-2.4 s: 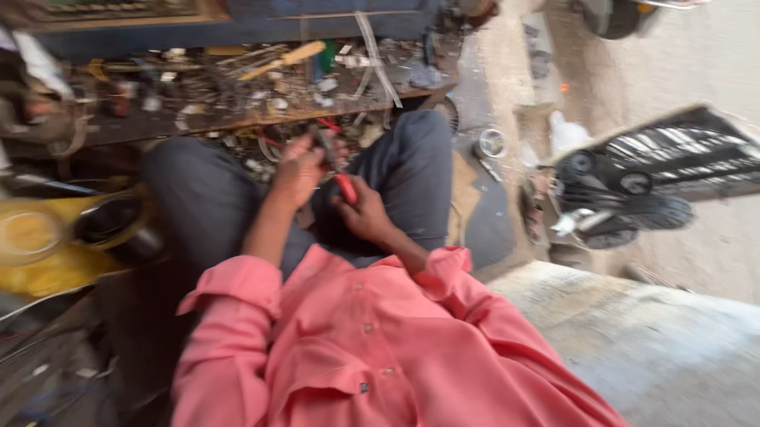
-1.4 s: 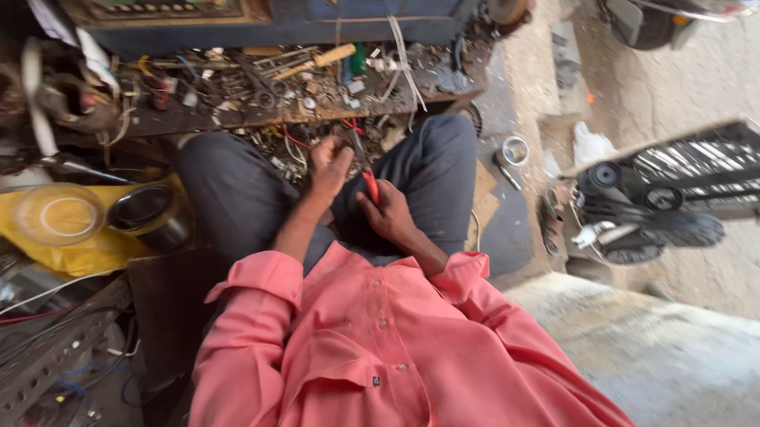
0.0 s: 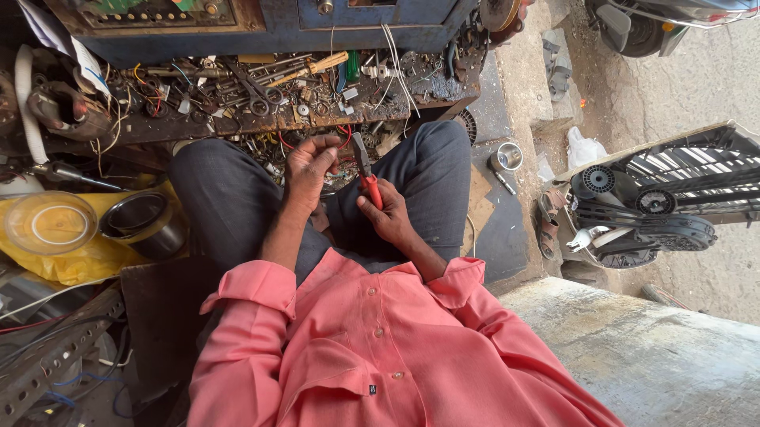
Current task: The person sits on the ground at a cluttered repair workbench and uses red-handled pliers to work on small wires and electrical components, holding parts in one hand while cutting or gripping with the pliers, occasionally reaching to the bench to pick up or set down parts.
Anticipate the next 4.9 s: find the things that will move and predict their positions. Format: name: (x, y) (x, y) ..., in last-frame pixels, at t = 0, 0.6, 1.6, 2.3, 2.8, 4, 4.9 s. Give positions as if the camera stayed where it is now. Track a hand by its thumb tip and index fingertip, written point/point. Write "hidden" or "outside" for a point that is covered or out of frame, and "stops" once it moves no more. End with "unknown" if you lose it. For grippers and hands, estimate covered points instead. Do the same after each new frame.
small metal part: (340, 147) (352, 149) (355, 150) (356, 154) hidden (339, 162) (336, 159)
left hand: (333, 151)/(336, 144) (346, 160)/(343, 143) (358, 153)/(340, 142) (358, 158)/(346, 140) (331, 145)/(322, 128) (341, 165)/(327, 148) (339, 166)/(328, 146)
right hand: (359, 200)/(362, 194) (368, 209)/(365, 195) (363, 201)/(370, 189) (366, 206)/(370, 186) (371, 202)/(383, 178) (353, 211)/(354, 199) (355, 208)/(358, 187)

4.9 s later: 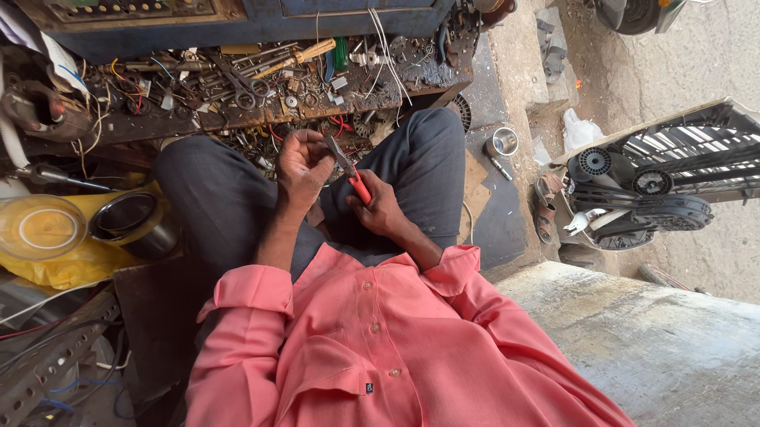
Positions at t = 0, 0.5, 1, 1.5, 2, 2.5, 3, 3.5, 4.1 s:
red-handled pliers: (354, 177) (371, 159) (363, 161) (360, 165) (350, 173) (350, 173) (363, 172) stops
right hand: (350, 200)/(352, 178) (356, 185)/(362, 167) (359, 182)/(356, 170) (354, 185)/(353, 174) (351, 193)/(347, 178) (352, 194)/(352, 169) (366, 191)/(363, 182) (362, 194)/(365, 170) (361, 192)/(366, 170)

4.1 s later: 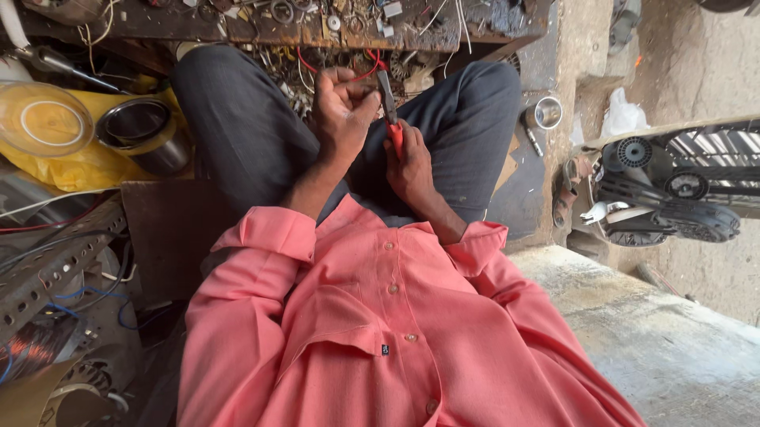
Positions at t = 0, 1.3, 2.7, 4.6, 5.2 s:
small metal part: (378, 90) (356, 90) hidden hidden hidden
left hand: (375, 95)/(351, 75) (359, 96)/(348, 70) (314, 6)/outside unknown
right hand: (387, 142)/(397, 118) (369, 151)/(375, 124) (392, 154)/(384, 139) (390, 159)/(392, 147) (389, 159)/(392, 147)

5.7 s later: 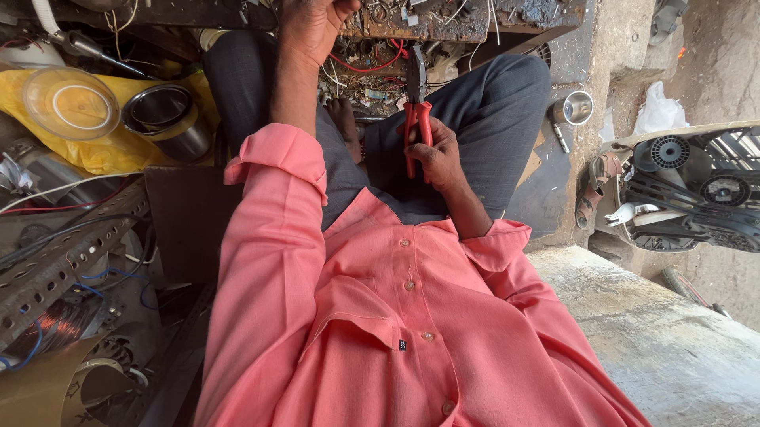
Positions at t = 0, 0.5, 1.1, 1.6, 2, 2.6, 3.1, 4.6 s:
red-handled pliers: (417, 104) (407, 120) (444, 212) (445, 202) stops
right hand: (411, 151)/(413, 139) (409, 166)/(406, 152) (464, 238)/(462, 218) (424, 86)/(420, 77) (397, 83)/(392, 83) (395, 81)/(392, 78) (403, 81)/(400, 78) (405, 85)/(399, 84)

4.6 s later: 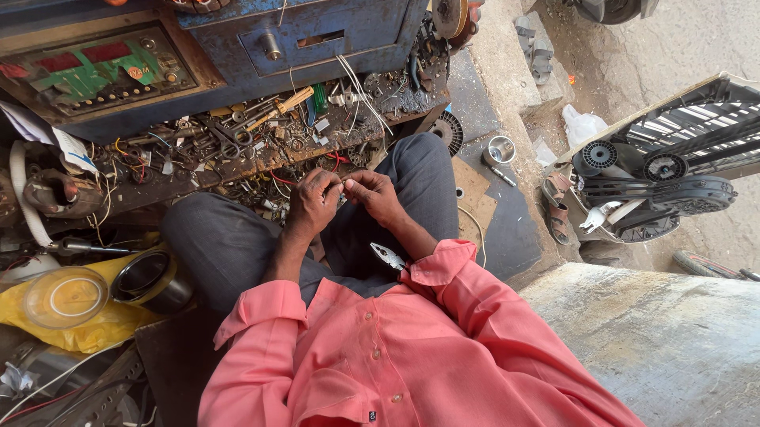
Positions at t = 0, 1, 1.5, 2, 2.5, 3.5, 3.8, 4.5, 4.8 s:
small metal part: (343, 183) (344, 182) (345, 183) (349, 184) (354, 185) (354, 186) (359, 184) (366, 233) (369, 232)
left hand: (339, 185)/(335, 184) (341, 185)/(340, 179) (343, 185)/(343, 176) (344, 182)/(346, 176) (352, 184)/(353, 176) (354, 184)/(354, 183) (354, 186)/(354, 182) (364, 242)/(360, 224) (364, 245)/(360, 219)
right hand: (349, 183)/(344, 184) (351, 181)/(347, 184) (352, 181)/(348, 183) (353, 182)/(350, 186) (362, 180)/(359, 185) (361, 184)/(358, 187) (369, 189)/(364, 191) (381, 233)/(378, 234) (382, 235)/(378, 236)

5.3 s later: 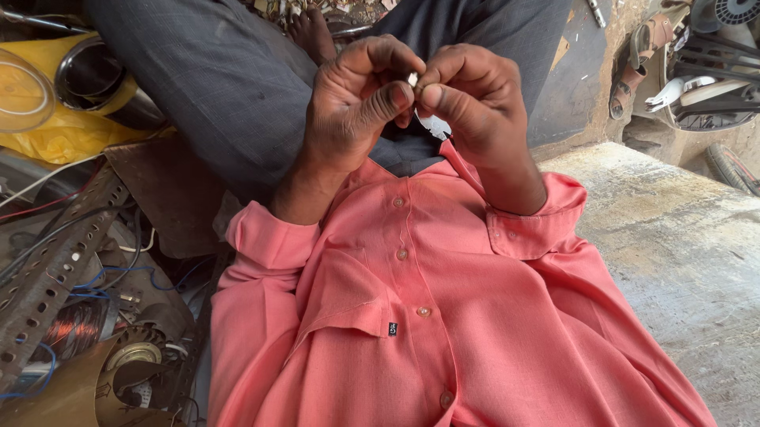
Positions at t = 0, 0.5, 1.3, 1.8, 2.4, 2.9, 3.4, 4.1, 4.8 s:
red-handled pliers: (444, 138) (444, 138) (449, 136) (463, 114) (458, 134) (458, 134) (470, 107) (475, 105) (468, 74)
small metal part: (413, 81) (413, 87) (413, 78) (408, 84) (409, 76) (411, 75) (413, 70) (419, 72) (409, 54)
left hand: (401, 95)/(416, 68) (411, 97)/(412, 70) (405, 80)/(402, 70) (408, 84)/(405, 74) (401, 80)/(405, 67) (408, 77)/(411, 64) (414, 65)/(408, 63) (421, 68)/(407, 68) (408, 32)/(393, 51)
right hand: (431, 93)/(427, 93) (431, 90)/(424, 89) (454, 155)/(463, 131) (466, 160)/(480, 146) (464, 187)/(449, 171) (472, 178)/(465, 171) (487, 136)/(475, 106) (477, 138)/(478, 105) (500, 99)/(497, 82)

